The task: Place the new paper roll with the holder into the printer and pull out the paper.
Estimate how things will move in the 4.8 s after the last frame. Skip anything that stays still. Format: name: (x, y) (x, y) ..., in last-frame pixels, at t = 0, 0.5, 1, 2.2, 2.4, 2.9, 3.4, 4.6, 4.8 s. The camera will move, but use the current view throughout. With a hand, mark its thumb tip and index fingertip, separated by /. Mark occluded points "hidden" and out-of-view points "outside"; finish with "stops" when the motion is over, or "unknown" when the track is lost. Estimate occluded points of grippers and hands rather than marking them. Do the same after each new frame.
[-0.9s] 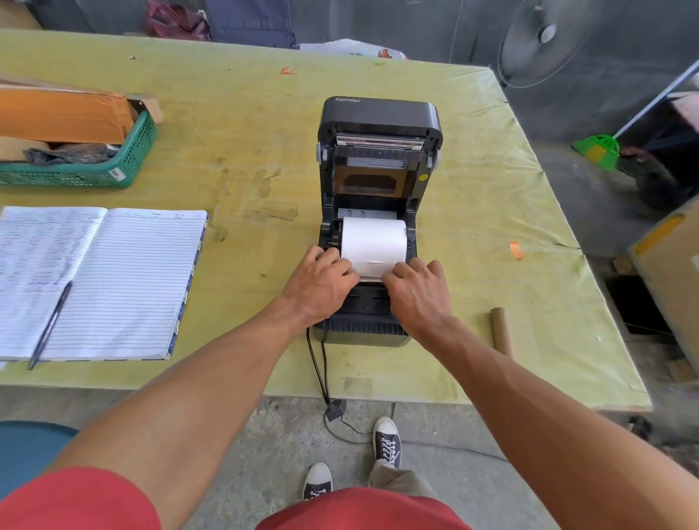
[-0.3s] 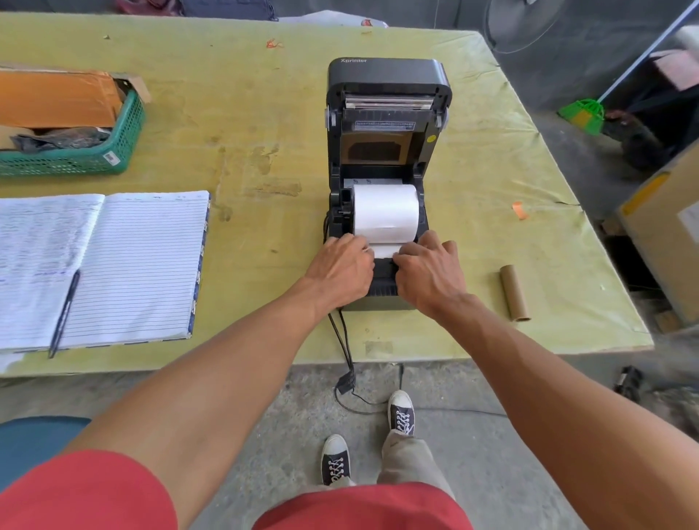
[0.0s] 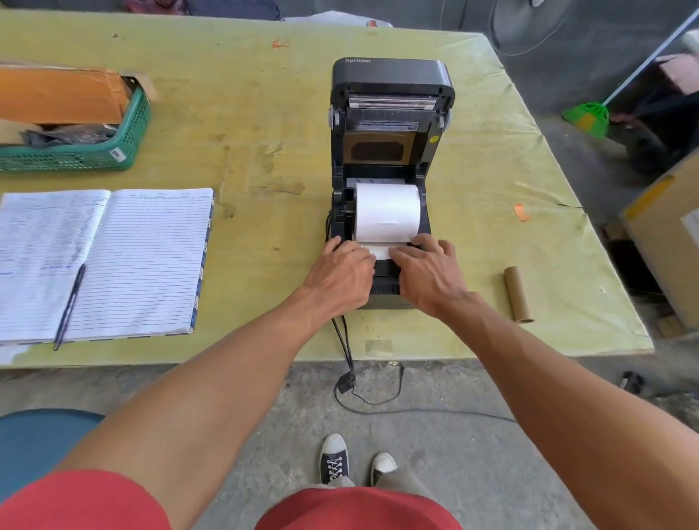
white paper roll: (387, 219) (383, 220) (380, 222) (378, 224) (378, 224) (379, 227) (378, 229) (384, 233) (383, 232)
left hand: (369, 267)/(369, 261) (363, 272)/(374, 249) (366, 282)/(374, 264) (354, 285)/(362, 290) (356, 293)/(363, 293) (359, 315)/(371, 297) (359, 313)/(375, 288) (359, 294)/(356, 295) (366, 255)/(359, 259)
right hand: (406, 271)/(394, 254) (417, 279)/(403, 236) (418, 290)/(403, 237) (420, 290)/(411, 292) (414, 294)/(407, 292) (419, 301)/(412, 303) (424, 315)/(416, 316) (410, 290)/(410, 295) (414, 255)/(425, 266)

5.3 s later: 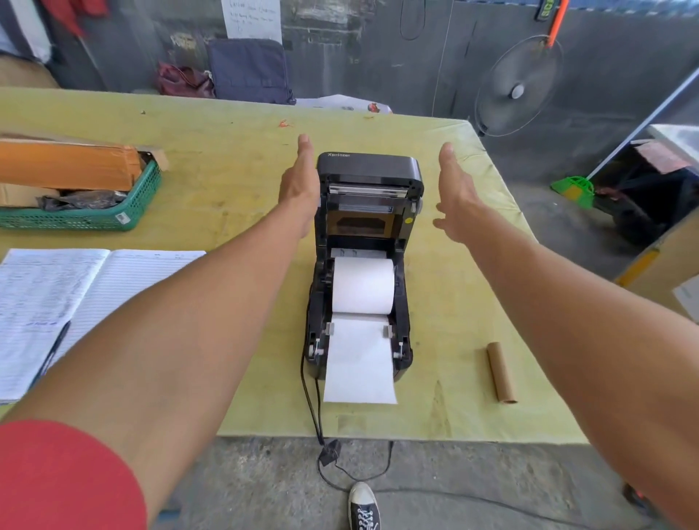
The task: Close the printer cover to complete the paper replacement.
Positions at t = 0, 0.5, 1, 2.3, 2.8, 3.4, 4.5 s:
black printer cover: (367, 200) (372, 206) (368, 274) (363, 298) stops
left hand: (305, 137)/(307, 164) (324, 152)/(320, 181) (316, 277)/(325, 288) (313, 336)/(301, 359) stops
right hand: (448, 146)/(443, 174) (421, 167)/(417, 196) (411, 282)/(407, 303) (410, 338)/(402, 361) stops

